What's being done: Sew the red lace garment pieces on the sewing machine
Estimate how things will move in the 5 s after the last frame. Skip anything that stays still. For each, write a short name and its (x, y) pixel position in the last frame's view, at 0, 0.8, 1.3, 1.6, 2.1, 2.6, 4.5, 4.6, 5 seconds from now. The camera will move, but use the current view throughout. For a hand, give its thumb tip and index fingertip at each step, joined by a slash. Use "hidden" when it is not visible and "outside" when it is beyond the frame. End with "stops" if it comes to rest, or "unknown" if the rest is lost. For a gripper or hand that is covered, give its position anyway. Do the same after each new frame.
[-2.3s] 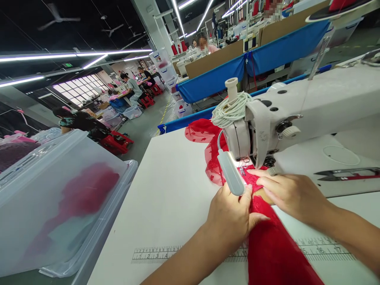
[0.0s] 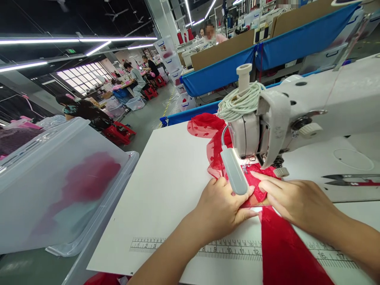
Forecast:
left hand: (261, 213)/(249, 193) (257, 213)/(249, 193) (256, 209)/(248, 193) (254, 207)/(249, 190) (256, 210)/(250, 189) (256, 212)/(250, 189) (267, 230)/(251, 190) (270, 233)/(251, 190) (274, 235)/(253, 189)
right hand: (274, 190)/(270, 199) (275, 190)/(266, 194) (275, 190)/(271, 198) (271, 177)/(274, 187) (274, 165)/(282, 174) (271, 167)/(283, 179) unknown

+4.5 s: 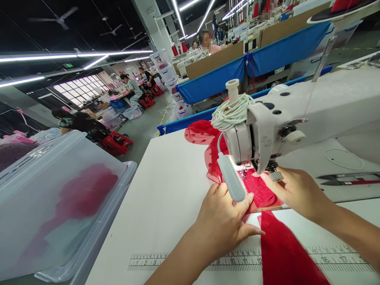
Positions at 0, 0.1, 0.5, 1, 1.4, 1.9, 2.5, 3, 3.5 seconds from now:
left hand: (269, 237)/(251, 195) (272, 240)/(251, 195) (277, 242)/(252, 194) (276, 234)/(251, 190) (260, 205)/(242, 194) (245, 197)/(246, 183) (240, 194)/(245, 191) (242, 192)/(242, 191) (249, 200)/(237, 192)

